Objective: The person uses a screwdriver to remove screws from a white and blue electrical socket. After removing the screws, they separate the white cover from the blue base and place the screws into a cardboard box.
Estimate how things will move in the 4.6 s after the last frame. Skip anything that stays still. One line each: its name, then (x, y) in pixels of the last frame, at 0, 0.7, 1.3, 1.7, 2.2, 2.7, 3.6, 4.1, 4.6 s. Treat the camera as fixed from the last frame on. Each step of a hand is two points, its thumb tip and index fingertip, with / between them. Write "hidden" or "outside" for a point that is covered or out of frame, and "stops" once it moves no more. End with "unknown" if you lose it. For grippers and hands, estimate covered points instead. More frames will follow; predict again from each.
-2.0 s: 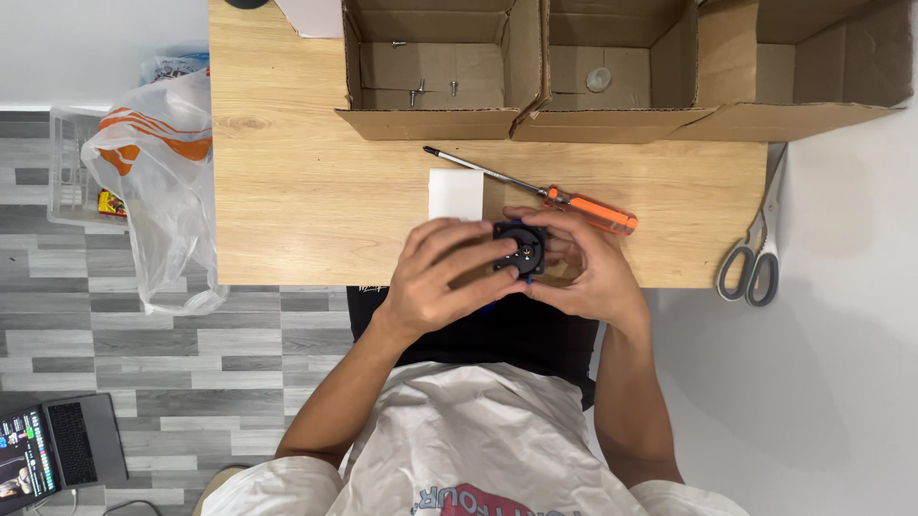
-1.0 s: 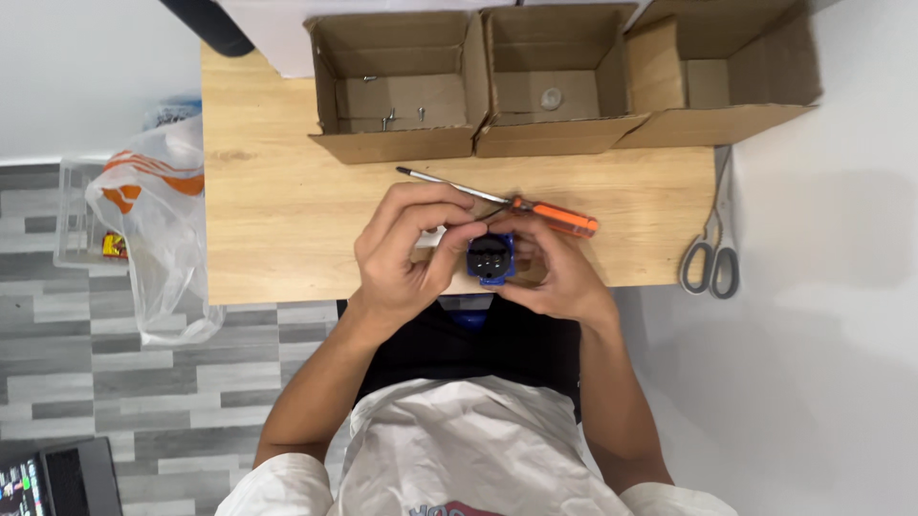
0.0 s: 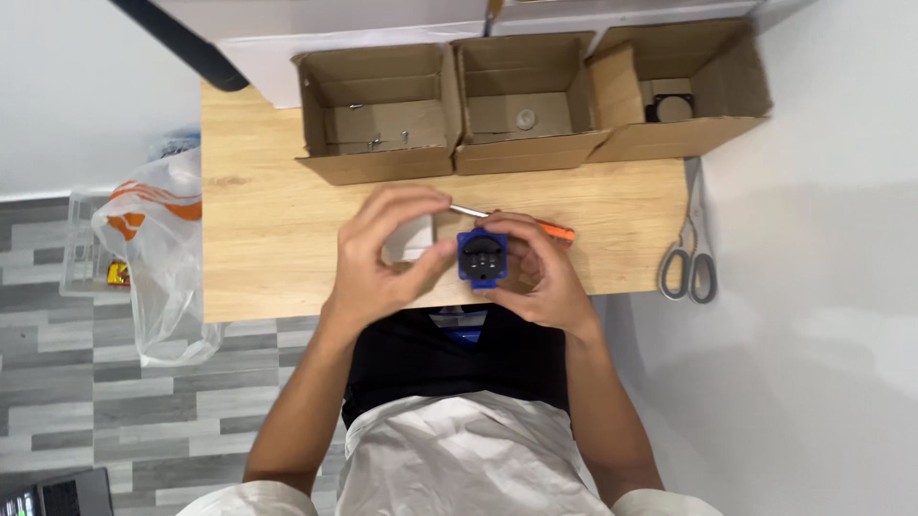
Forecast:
blue socket with hinged lid: (483, 258) (448, 250) (446, 253) (445, 256) (445, 256) (444, 258) (445, 258) (443, 259) (436, 269)
left hand: (459, 243)/(450, 203) (446, 297)/(418, 222) (444, 290)/(420, 224) (444, 296)/(417, 226) (446, 301)/(416, 228) (446, 293)/(419, 229) (448, 298)/(419, 231) (452, 301)/(429, 230) (456, 301)/(442, 243)
right hand: (477, 293)/(489, 224) (444, 291)/(468, 215) (449, 297)/(465, 217) (448, 299)/(463, 216) (446, 306)/(462, 217) (450, 298)/(464, 222) (445, 302)/(461, 224) (443, 292)/(463, 235) (434, 292)/(445, 247)

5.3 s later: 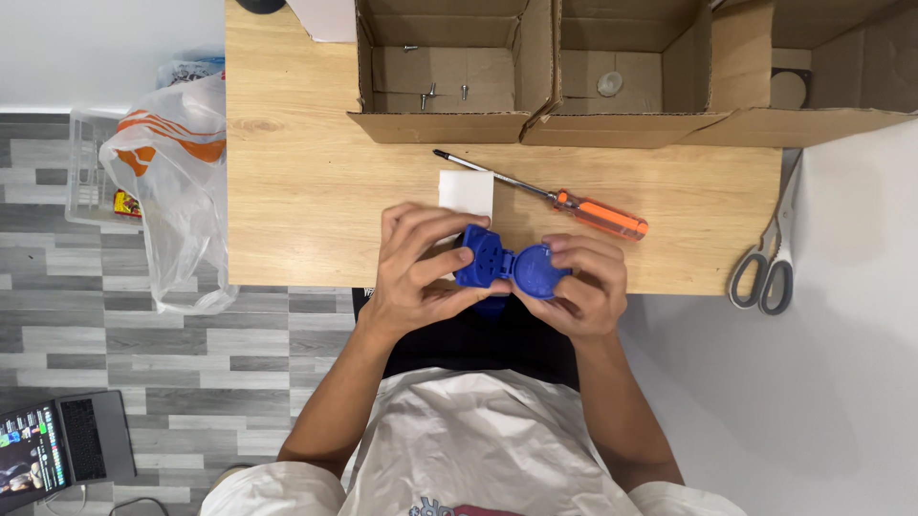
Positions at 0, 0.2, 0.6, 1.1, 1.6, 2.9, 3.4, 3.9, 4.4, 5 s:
blue socket with hinged lid: (505, 264) (498, 251) (490, 240) (495, 249) (494, 252) (493, 250) (496, 253) (493, 257) stops
left hand: (510, 287)/(477, 257) (498, 279)/(469, 249) (483, 268)/(467, 255) (486, 276)/(470, 224) (490, 276)/(475, 223) (491, 267)/(487, 237) (494, 271)/(486, 237) (490, 284)/(471, 226) (490, 296)/(475, 231) (486, 287)/(487, 246)
right hand: (509, 267)/(556, 287) (515, 267)/(544, 268) (496, 263)/(538, 266) (506, 281)/(537, 268) (501, 278)/(530, 266) (506, 258)/(508, 261) (507, 261)/(507, 269) (510, 265)/(517, 264) (511, 274)/(517, 270) (514, 263)/(519, 277)

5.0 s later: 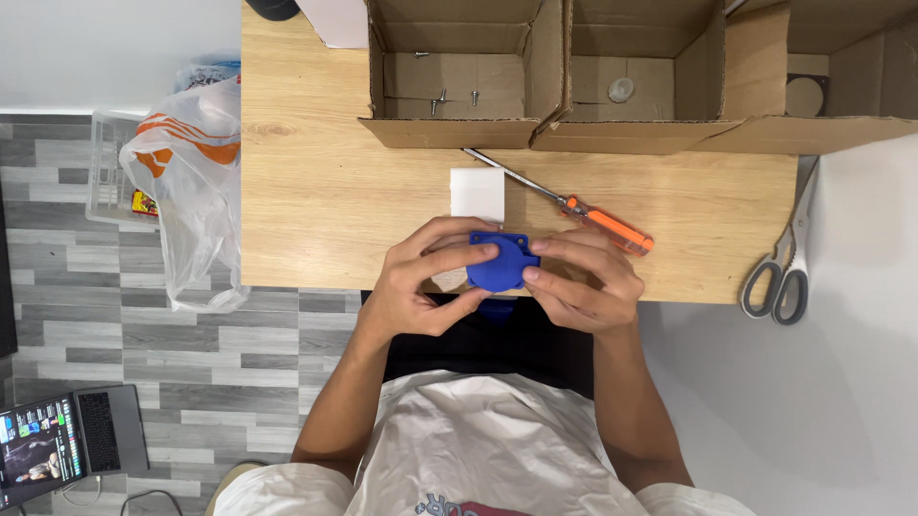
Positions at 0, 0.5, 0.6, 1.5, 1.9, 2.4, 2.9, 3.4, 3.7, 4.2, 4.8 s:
blue socket with hinged lid: (501, 262) (501, 257) (501, 257) outside hidden hidden hidden hidden hidden hidden hidden
white socket housing: (478, 196) (478, 196) (478, 196) (478, 196) (477, 199) (485, 232) (492, 239) stops
left hand: (494, 289)/(496, 248) (491, 284)/(499, 279) (492, 284)/(501, 279) (401, 35)/(391, 10) (501, 248)/(504, 174) (499, 265)/(491, 188) (494, 269)/(496, 205) (498, 269)/(501, 209) (502, 269)/(500, 209) (510, 281)/(493, 211) (510, 288)/(488, 211)
right hand: (522, 265)/(527, 280) (522, 263)/(527, 275) (521, 263)/(526, 273) (516, 264)/(544, 238) (514, 259)/(531, 234) (502, 262)/(517, 223) (495, 273)/(515, 209) (495, 275)/(519, 207) (494, 275)/(520, 204) (493, 291)/(521, 209) (501, 278)/(522, 207)

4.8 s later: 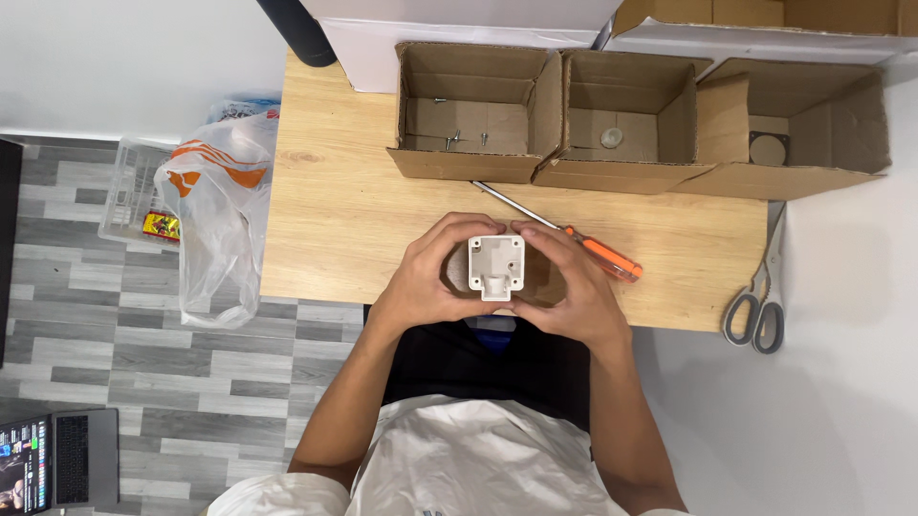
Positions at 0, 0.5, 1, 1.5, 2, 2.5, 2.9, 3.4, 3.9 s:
white socket housing: (496, 265) (507, 253) (514, 260) (516, 253) (516, 258) (504, 258) (512, 256) (561, 237) outside
left hand: (512, 302)/(495, 232) (505, 294)/(499, 224) (499, 280)/(494, 225) (511, 304)/(491, 210) (508, 290)/(497, 225) (496, 288)/(491, 235) (503, 294)/(496, 229) (495, 293)/(493, 235) (491, 285)/(488, 251)
right hand: (503, 297)/(524, 231) (504, 295)/(535, 222) (514, 302)/(538, 223) (522, 282)/(551, 220) (510, 299)/(540, 227) (507, 305)/(538, 243) (504, 299)/(539, 238) (541, 269)/(593, 223) (825, 18)/outside

